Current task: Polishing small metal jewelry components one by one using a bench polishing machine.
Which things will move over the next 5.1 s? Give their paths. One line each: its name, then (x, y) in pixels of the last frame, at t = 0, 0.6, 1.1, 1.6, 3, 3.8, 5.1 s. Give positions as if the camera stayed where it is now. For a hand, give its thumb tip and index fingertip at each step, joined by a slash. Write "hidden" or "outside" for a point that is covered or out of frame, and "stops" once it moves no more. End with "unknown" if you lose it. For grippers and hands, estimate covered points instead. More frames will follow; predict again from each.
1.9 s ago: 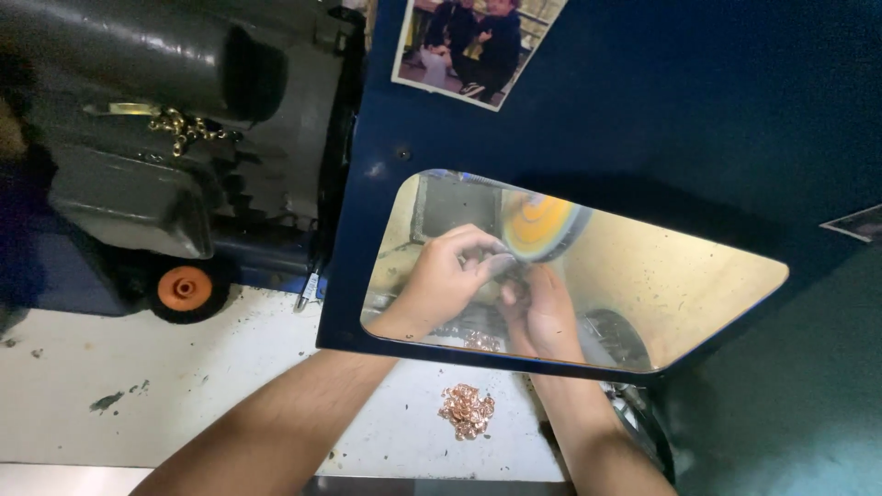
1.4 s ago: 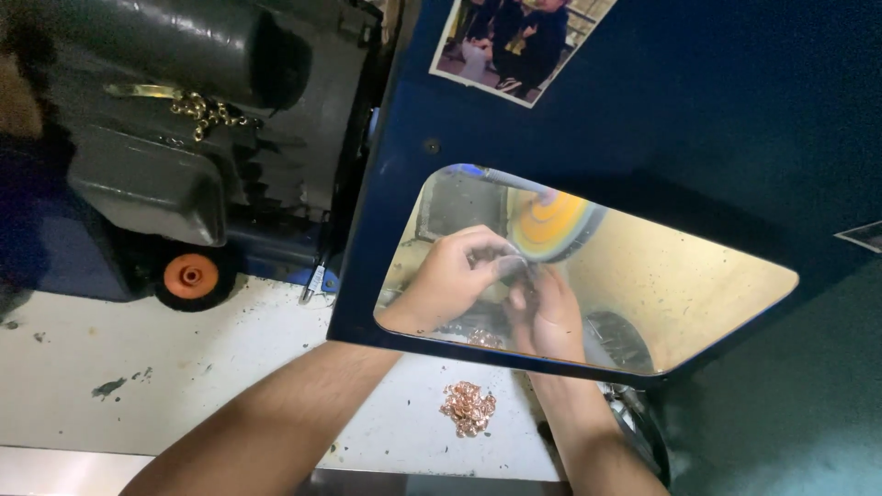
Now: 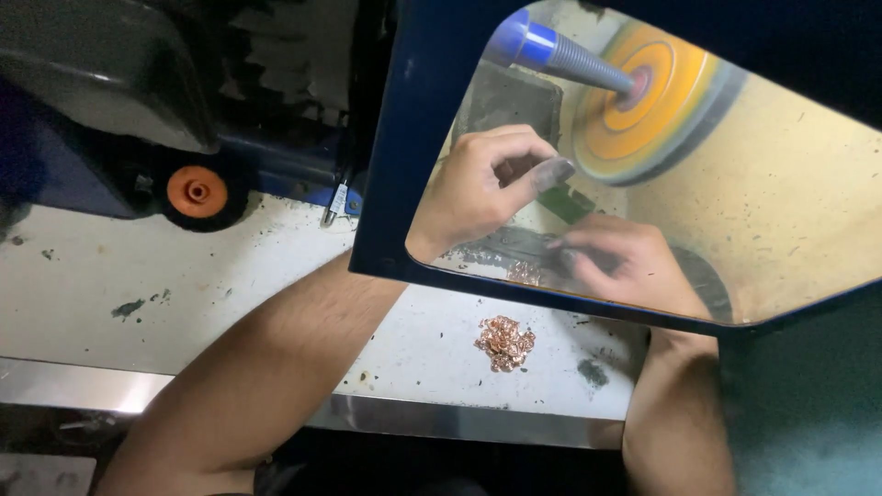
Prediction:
small rose-gold jewelry piece: hidden hidden hidden hidden (534, 334) (572, 200) (560, 164)
left hand: (563, 161)/(567, 173) (573, 179)/(567, 186) (570, 171)/(571, 183) (571, 172)/(571, 186) (571, 185)/(572, 196) (552, 203)/(567, 186) (544, 173)/(562, 144)
right hand: (567, 252)/(553, 250) (541, 337)/(558, 323) (545, 329)/(545, 330) (542, 334)/(557, 336) (542, 324)/(549, 320) (572, 211)/(587, 204) (564, 208)/(569, 174)

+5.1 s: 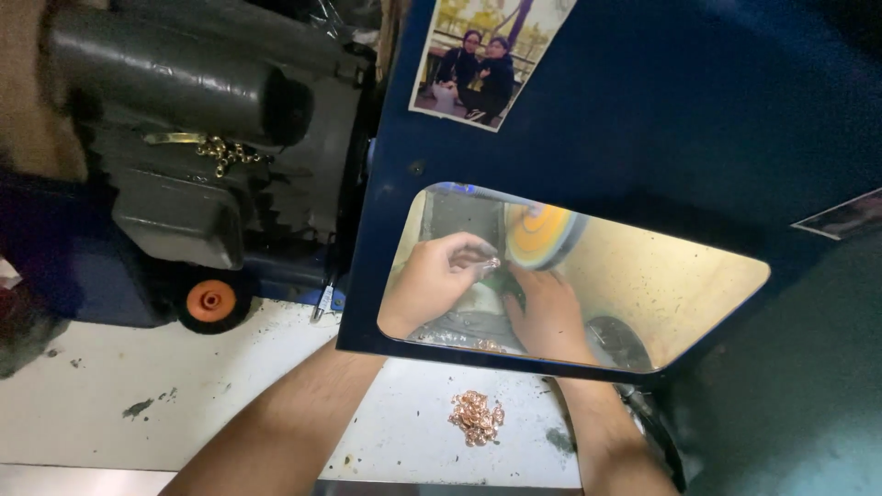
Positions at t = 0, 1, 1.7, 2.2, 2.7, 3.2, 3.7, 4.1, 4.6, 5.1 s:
small rose-gold jewelry piece: (495, 262) (484, 244) (491, 248) (510, 276) (512, 280) (515, 276) (515, 262) (516, 273) stops
left hand: (484, 269)/(495, 247) (480, 249)/(483, 230) (482, 251)/(486, 232) (500, 272)/(509, 257) (505, 279)/(515, 273) (507, 277)/(512, 265) (508, 264)/(511, 254) (508, 275)/(513, 263) stops
right hand: (510, 295)/(511, 268) (494, 301)/(514, 273) (496, 305)/(514, 276) (505, 288)/(508, 271) (512, 286)/(511, 270) (513, 286)/(509, 278) (514, 267)/(513, 272) (516, 279)/(506, 283) (516, 267)/(511, 278) (523, 264)/(520, 281)

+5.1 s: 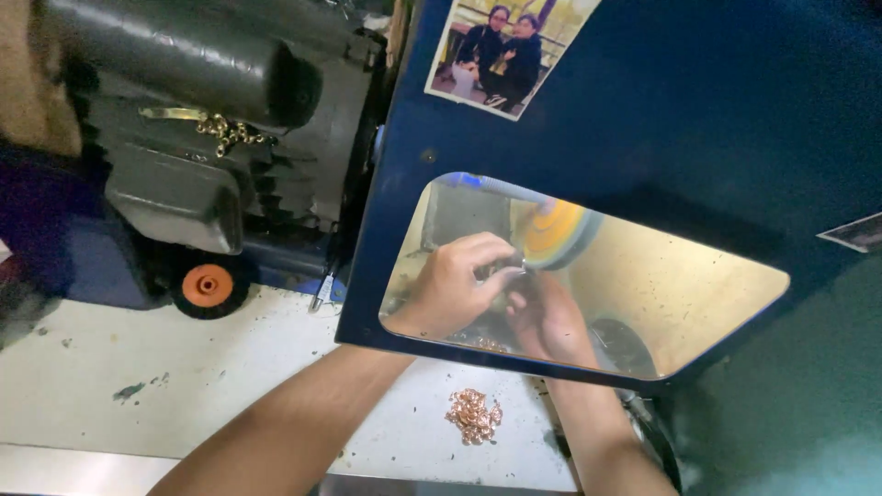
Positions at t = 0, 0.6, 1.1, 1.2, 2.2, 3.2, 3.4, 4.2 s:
small rose-gold jewelry piece: (525, 267) (538, 280) (533, 285) (531, 284) (522, 286) stops
bunch of rose-gold jewelry pieces: (471, 413) (471, 413) (471, 413) (471, 413) (477, 431) (444, 402) (438, 386) (352, 389)
left hand: (517, 269)/(522, 260) (528, 284)/(531, 272) (470, 388)/(481, 366) (464, 419)/(480, 394) (461, 438)/(458, 423) (441, 410)/(459, 397) (425, 396)/(438, 375) (338, 397)/(355, 383)
right hand: (531, 261)/(527, 278) (544, 284)/(535, 289) (547, 290)/(547, 282) (545, 292)/(543, 282) (540, 293)/(536, 286) stops

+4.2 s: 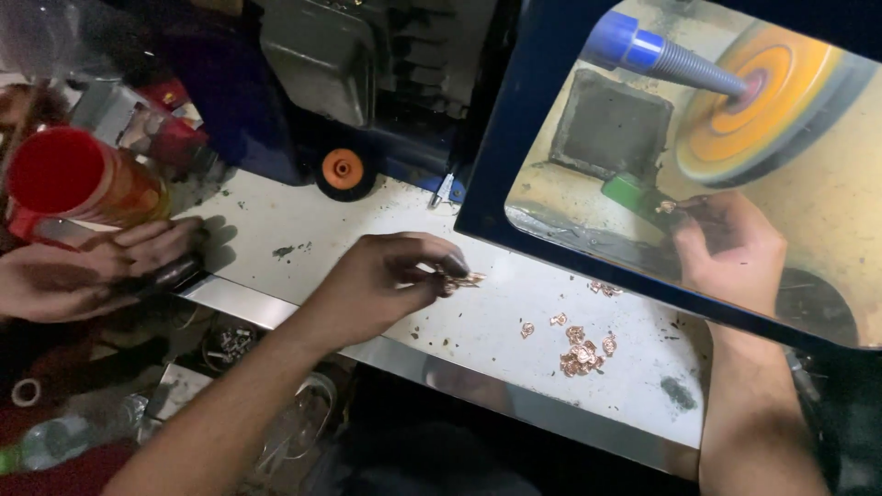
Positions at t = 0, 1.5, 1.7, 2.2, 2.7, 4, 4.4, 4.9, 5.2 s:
small rose-gold jewelry piece: (666, 207) (662, 207) (667, 206) (696, 191) (691, 192) (687, 189) (690, 184) (687, 185) (696, 191)
left hand: (448, 287)/(465, 275) (154, 294)/(175, 249) (460, 372)/(485, 372) (674, 203)/(696, 176) (678, 196)/(689, 171) (677, 189)/(688, 180) (686, 186)/(687, 175) (686, 192)/(695, 175) (689, 206)/(700, 182)
right hand: (690, 221)/(686, 210) (679, 219)/(680, 215) (678, 214)/(675, 209) (707, 196)/(690, 197) (695, 194)/(674, 199) (680, 195)/(668, 187) (685, 184)/(669, 203) (693, 174)/(667, 194) (694, 202)/(683, 196)

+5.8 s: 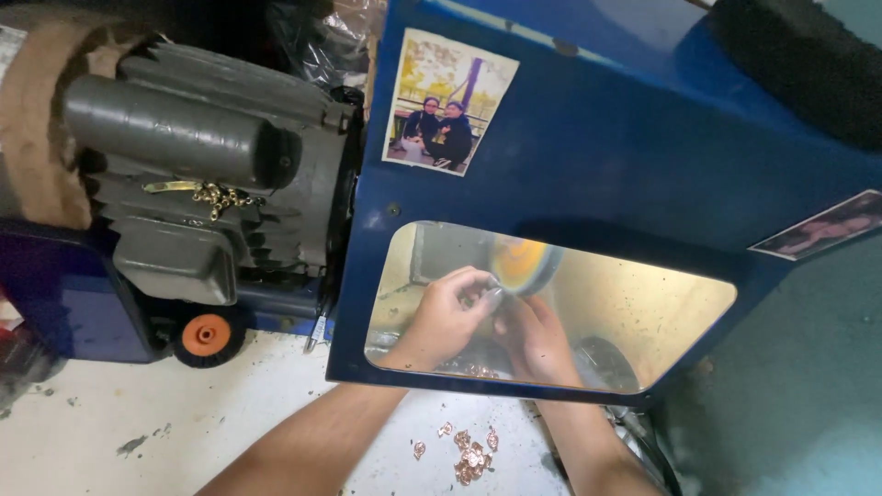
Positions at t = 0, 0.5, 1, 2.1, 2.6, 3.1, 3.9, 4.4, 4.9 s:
right hand: (500, 296)/(493, 291) (506, 318)/(504, 301) (505, 297)/(499, 295) (490, 301)/(488, 298) (507, 318)/(506, 302) (513, 299)/(503, 298) (514, 300)/(504, 293) (509, 305)/(500, 302) (499, 300)/(495, 297)

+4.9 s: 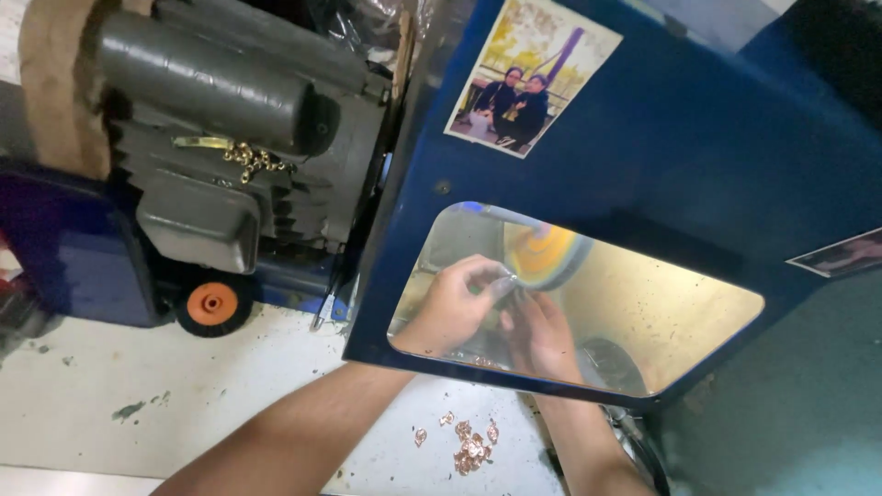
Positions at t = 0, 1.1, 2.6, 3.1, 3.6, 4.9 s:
small rose-gold jewelry piece: (513, 278) (517, 284) (523, 290) (514, 282) (515, 282) (516, 301)

